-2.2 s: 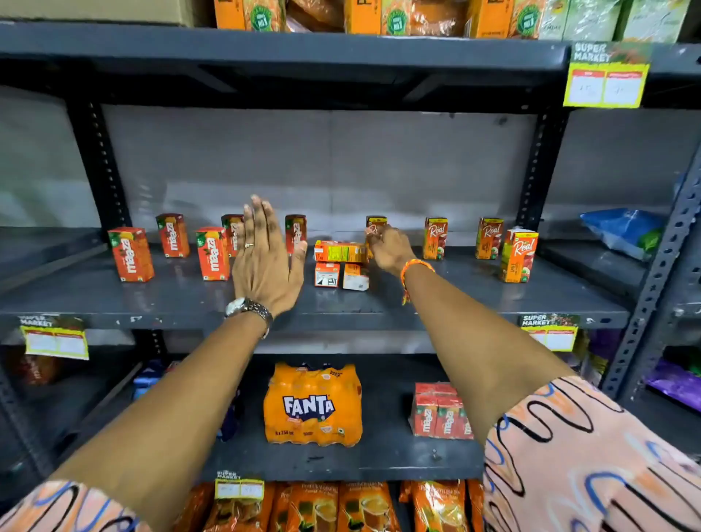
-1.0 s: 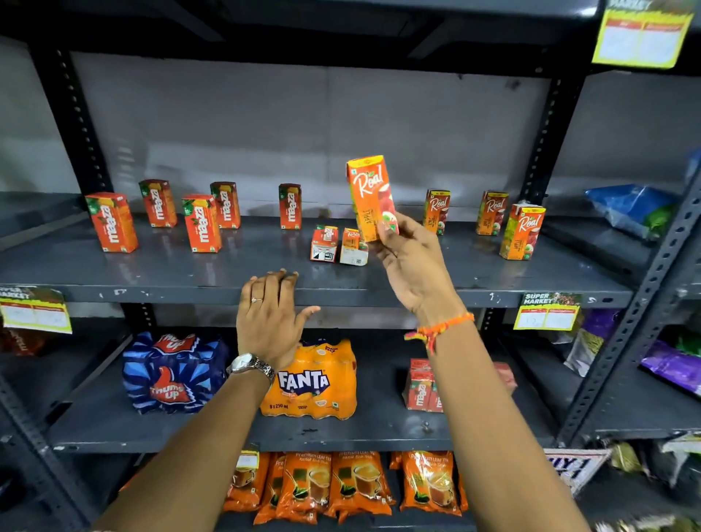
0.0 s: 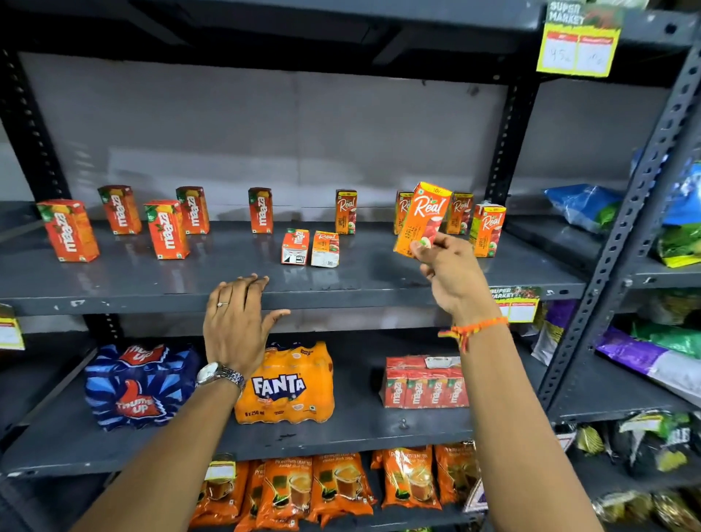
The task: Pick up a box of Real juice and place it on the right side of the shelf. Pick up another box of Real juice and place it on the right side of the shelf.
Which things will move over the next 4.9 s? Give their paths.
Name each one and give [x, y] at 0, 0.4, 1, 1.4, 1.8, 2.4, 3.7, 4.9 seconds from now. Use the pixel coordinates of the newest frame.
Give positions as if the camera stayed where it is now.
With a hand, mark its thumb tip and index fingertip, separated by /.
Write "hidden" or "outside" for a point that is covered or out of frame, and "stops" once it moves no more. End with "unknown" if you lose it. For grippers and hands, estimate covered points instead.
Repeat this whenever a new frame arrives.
orange Real juice box: [325, 249] [325, 249] [325, 249] [322, 249] [317, 245] [337, 242] [373, 214] [360, 230]
right hand: [410, 245]/[411, 237] [417, 241]/[425, 239] [399, 238]/[424, 234] [315, 234]/[338, 254] [313, 242]/[328, 244] [341, 245]/[342, 249] [366, 233]/[379, 212] [364, 249]/[374, 239]

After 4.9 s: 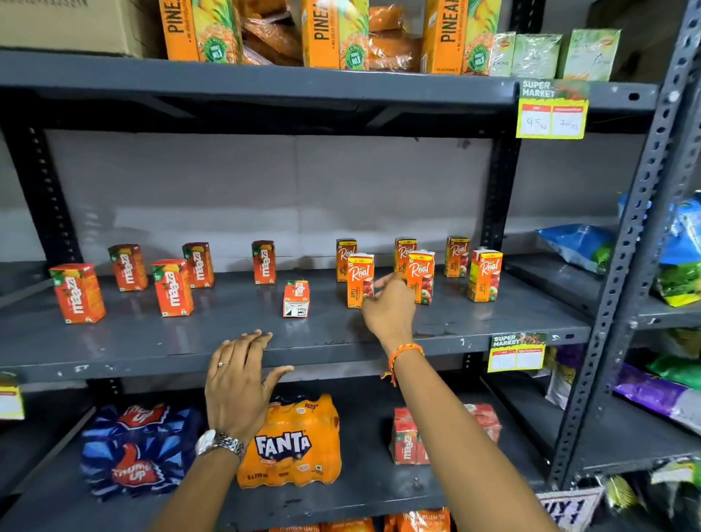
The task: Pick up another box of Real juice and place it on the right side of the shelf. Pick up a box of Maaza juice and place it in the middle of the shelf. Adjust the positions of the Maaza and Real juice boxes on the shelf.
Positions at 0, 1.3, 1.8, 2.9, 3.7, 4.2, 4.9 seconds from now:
red Maaza juice box: [296, 299] [272, 294] [259, 261] [256, 279] [251, 284] stops
left hand: [288, 365]/[263, 342] [194, 359]/[183, 343] [189, 363]/[184, 343] [191, 363]/[186, 344] [190, 365]/[187, 344] [167, 316]/[143, 288] [171, 317]/[170, 296]
right hand: [365, 301]/[374, 290] [284, 300]/[273, 303] [278, 286]/[281, 261] [251, 310]/[261, 295] [244, 308]/[264, 294] [248, 310]/[263, 291] [254, 311]/[263, 290]

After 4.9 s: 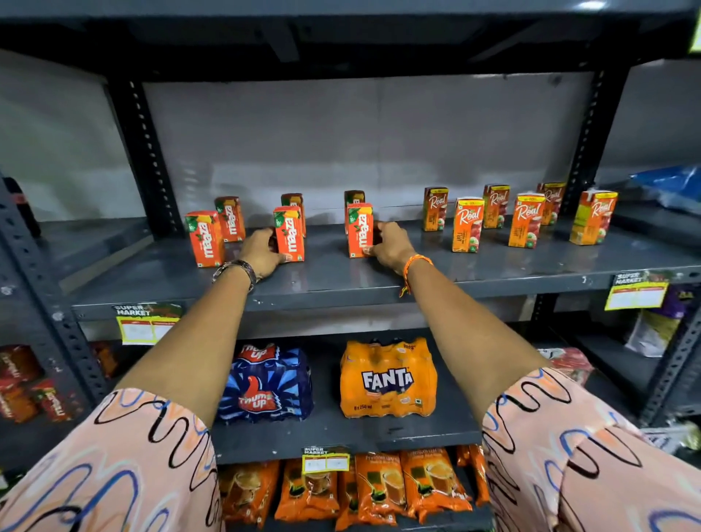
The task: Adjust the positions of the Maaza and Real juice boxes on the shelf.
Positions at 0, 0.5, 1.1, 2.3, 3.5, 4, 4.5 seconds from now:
orange Real juice box: [468, 225] [468, 225] [468, 225] [463, 224] [491, 222] stops
red Maaza juice box: [360, 230] [360, 230] [386, 227] stops
red Maaza juice box: [289, 234] [289, 234] [317, 230] stops
left hand: [290, 261]/[282, 243] [290, 259]/[282, 241] [312, 233]/[309, 240] [474, 247]/[452, 234] [512, 286]/[460, 261] stops
right hand: [364, 255]/[368, 236] [365, 254]/[370, 235] [481, 225]/[489, 200] [526, 242]/[526, 215] [580, 225]/[625, 211] [583, 232]/[608, 221] [536, 240]/[542, 224]

